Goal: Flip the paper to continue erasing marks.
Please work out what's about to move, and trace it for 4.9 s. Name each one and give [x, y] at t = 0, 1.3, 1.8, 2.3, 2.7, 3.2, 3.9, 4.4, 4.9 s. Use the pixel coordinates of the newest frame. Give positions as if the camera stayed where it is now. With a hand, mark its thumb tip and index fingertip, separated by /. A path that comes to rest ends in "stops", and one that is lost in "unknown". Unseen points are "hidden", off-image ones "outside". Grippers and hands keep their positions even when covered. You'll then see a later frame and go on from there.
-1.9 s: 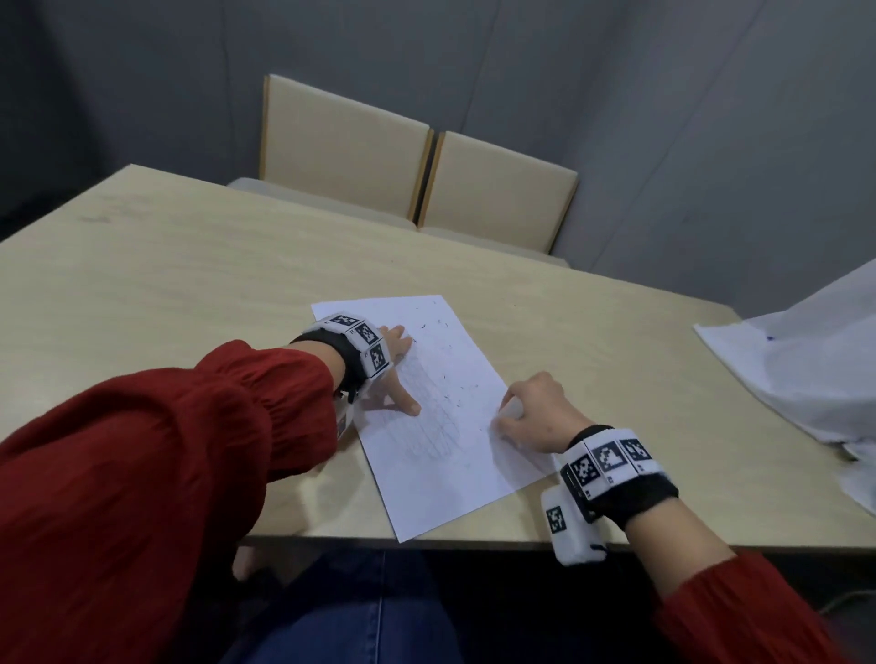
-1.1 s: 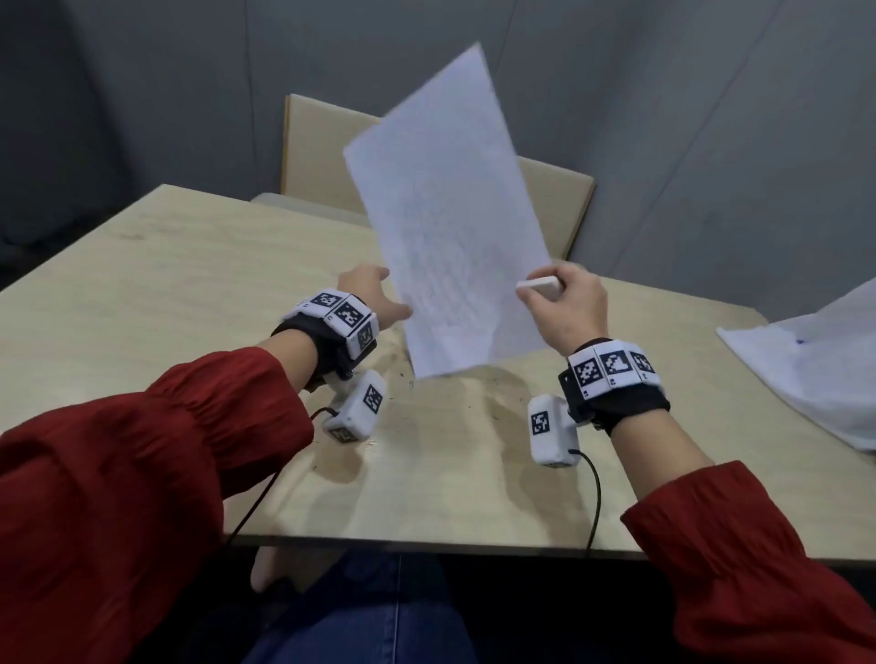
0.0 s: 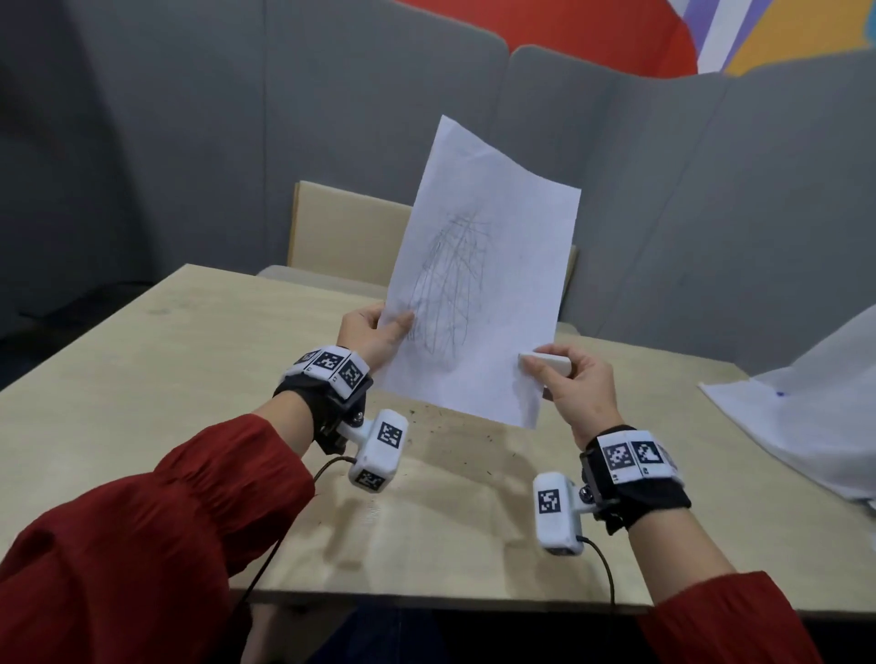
white paper sheet with pencil marks: [479, 278] [464, 482] [463, 482] [459, 463] [453, 466] [453, 467] [453, 465] stops
white eraser: [546, 363] [486, 481] [476, 506] hidden hidden hidden hidden hidden hidden
left hand: [416, 313]/[415, 318] [405, 424]/[412, 393] [421, 561]/[428, 461] [433, 546]/[439, 450] [432, 550]/[437, 448] [435, 550]/[449, 457] [435, 551]/[437, 447] [440, 547]/[434, 443] [440, 549]/[425, 435]
right hand: [522, 359]/[533, 354] [480, 478]/[486, 480] [466, 508]/[470, 502] [450, 494]/[458, 495] [471, 482]/[480, 486] [462, 500]/[479, 511] [442, 501]/[463, 512] [470, 470]/[485, 479] [441, 472]/[457, 484]

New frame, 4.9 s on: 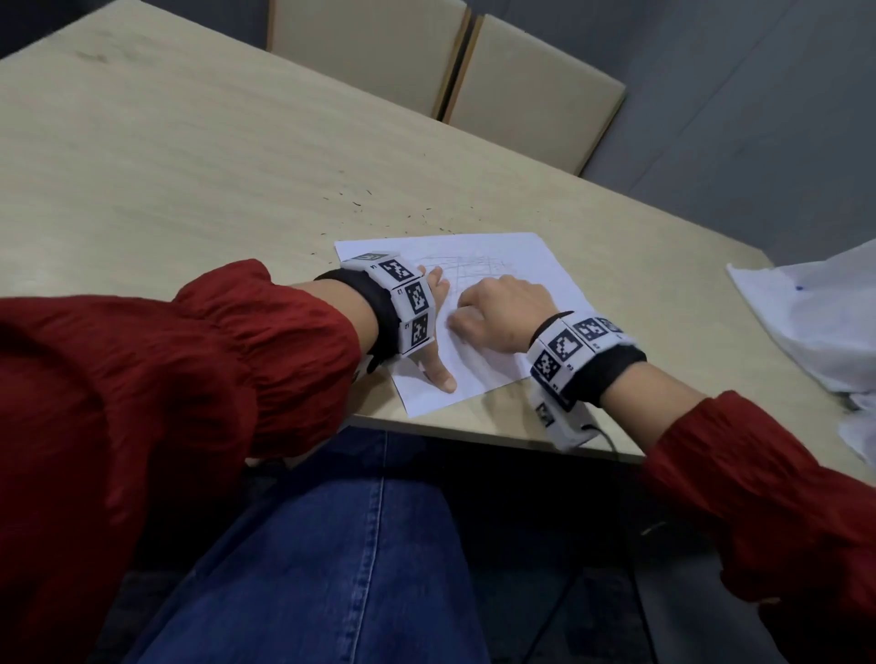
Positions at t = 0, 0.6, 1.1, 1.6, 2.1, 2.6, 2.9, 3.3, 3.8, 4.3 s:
white paper sheet with pencil marks: [468, 301] [471, 305] [466, 305] [471, 302] [472, 305] [474, 306] [475, 306] [487, 297] [475, 296] [475, 294]
left hand: [452, 387]/[442, 272] [449, 386]/[441, 271] [449, 385]/[442, 270] [448, 387]/[441, 272] [450, 387]/[441, 272] [447, 387]/[442, 272] [448, 388]/[443, 273] [442, 384]/[439, 294] [436, 356]/[430, 262] [436, 358]/[430, 263]
right hand: [459, 312]/[474, 327] [506, 283]/[520, 298] [487, 286]/[507, 305] [455, 327]/[476, 344] [500, 314]/[516, 333] [532, 319]/[546, 338] [537, 310]/[549, 323] [529, 291]/[540, 310] [452, 292]/[464, 300] [441, 314]/[469, 329]

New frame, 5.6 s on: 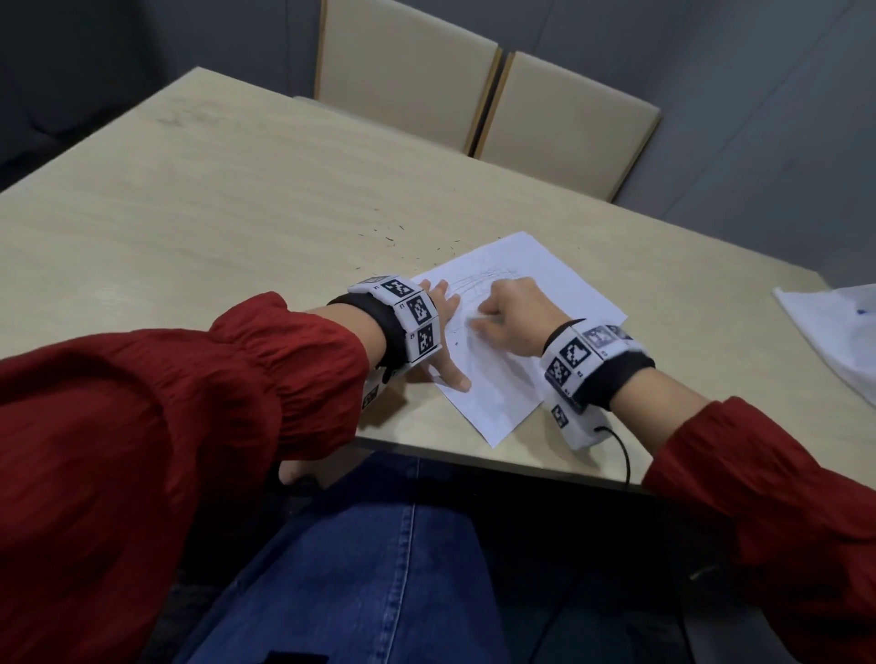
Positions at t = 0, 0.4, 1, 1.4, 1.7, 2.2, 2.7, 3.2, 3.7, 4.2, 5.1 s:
white eraser: hidden hidden hidden [530, 290] [527, 259] [504, 249] [505, 264] [505, 264] [502, 253] [508, 254] [509, 242]
left hand: [463, 386]/[454, 292] [462, 386]/[460, 291] [464, 389]/[461, 298] [484, 313]/[465, 275] [490, 324]/[475, 262] [489, 316]/[486, 241] [486, 320]/[485, 244] [487, 321]/[485, 242] [490, 321]/[486, 241] [499, 323]/[480, 260] [491, 321]/[485, 241]
right hand: [479, 321]/[510, 324] [512, 314]/[537, 329] [561, 297]/[568, 311] [532, 287]/[538, 295] [530, 273]/[522, 267] [516, 247]/[500, 246] [508, 268]/[512, 270] [509, 266]/[505, 265] [509, 256]/[505, 256] [513, 252]/[505, 253] [516, 237]/[504, 241]

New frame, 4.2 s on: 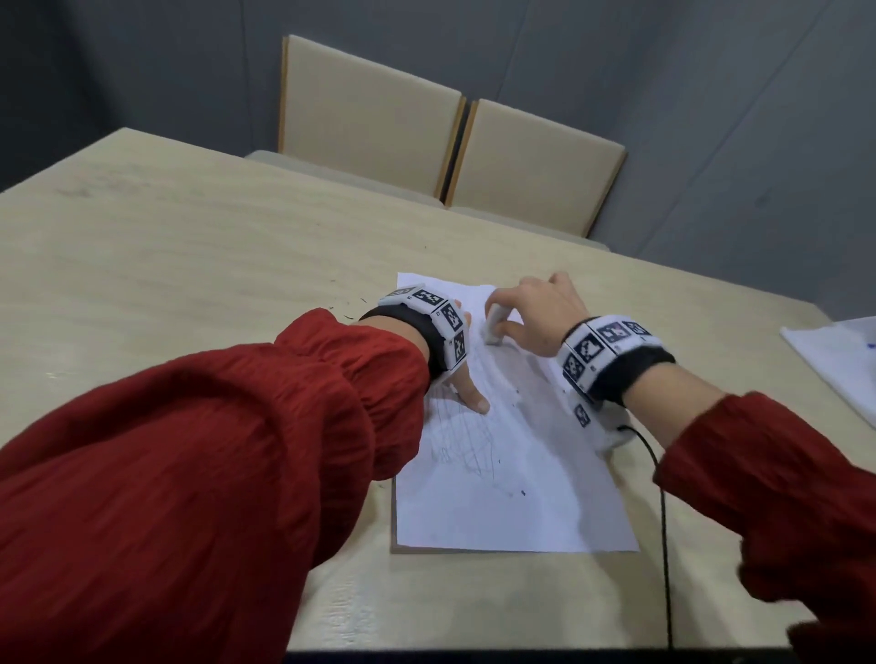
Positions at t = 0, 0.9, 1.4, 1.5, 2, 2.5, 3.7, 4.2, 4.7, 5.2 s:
white eraser: [494, 323] [494, 309] [503, 311] [525, 325] [503, 316] [493, 357] [485, 338] [494, 345] [492, 340] [499, 341]
left hand: [491, 421]/[461, 328] [480, 409]/[465, 305] [485, 411]/[465, 307] [485, 410]/[465, 307] [507, 413]/[447, 316] [469, 426]/[453, 313] [471, 431]/[447, 334] [476, 433]/[452, 316] stops
right hand: [499, 321]/[491, 322] [501, 302]/[488, 307] [509, 304]/[497, 303] [523, 322]/[515, 319] [509, 320]/[502, 311] [489, 368]/[489, 366] [487, 342]/[480, 343] [490, 353]/[483, 349] [489, 343]/[481, 343] [494, 343]/[488, 339]

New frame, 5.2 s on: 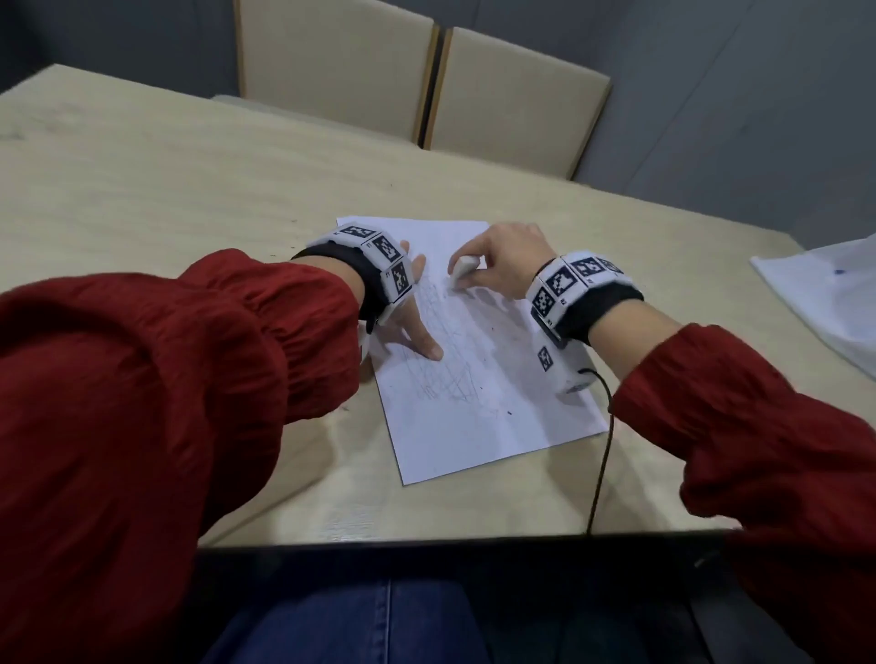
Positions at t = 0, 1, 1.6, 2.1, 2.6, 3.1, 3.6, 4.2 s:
white eraser: [463, 272] [553, 369] [498, 276] [465, 239] [533, 315] [560, 356] [539, 351] [557, 384]
left hand: [441, 356]/[421, 251] [433, 355]/[420, 251] [442, 318]/[379, 286] [467, 333]/[449, 240] stops
right hand: [458, 275]/[452, 271] [547, 377]/[531, 370] [496, 291]/[490, 280] [478, 238]/[463, 248] [534, 313]/[521, 314] [555, 364]/[541, 360] [540, 356]/[523, 355] [556, 390]/[537, 386]

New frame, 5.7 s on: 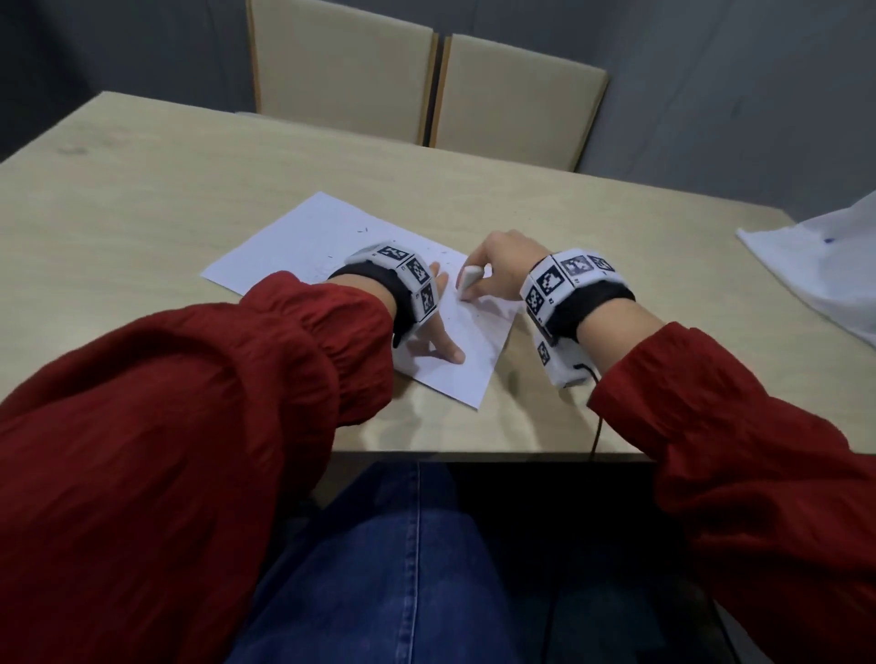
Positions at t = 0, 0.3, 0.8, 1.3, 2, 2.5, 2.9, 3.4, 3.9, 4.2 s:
white eraser: [469, 281] [479, 313] [485, 329] [503, 336] [490, 314] [467, 310] [462, 315] [471, 306] [509, 343] [513, 283]
left hand: [457, 360]/[441, 265] [456, 361]/[443, 264] [455, 364]/[442, 265] [459, 372]/[436, 285] [453, 363]/[437, 277] [451, 364]/[446, 266] [450, 362]/[451, 268] [450, 363]/[446, 265] [452, 362]/[444, 264] [453, 348]/[443, 276]
right hand: [464, 295]/[460, 286] [483, 310]/[478, 313] [484, 329]/[477, 331] [501, 342]/[489, 343] [486, 316]/[479, 311] [462, 321]/[457, 316] [462, 326]/[454, 320] [469, 321]/[463, 316] [503, 355]/[500, 349] [508, 297]/[520, 294]

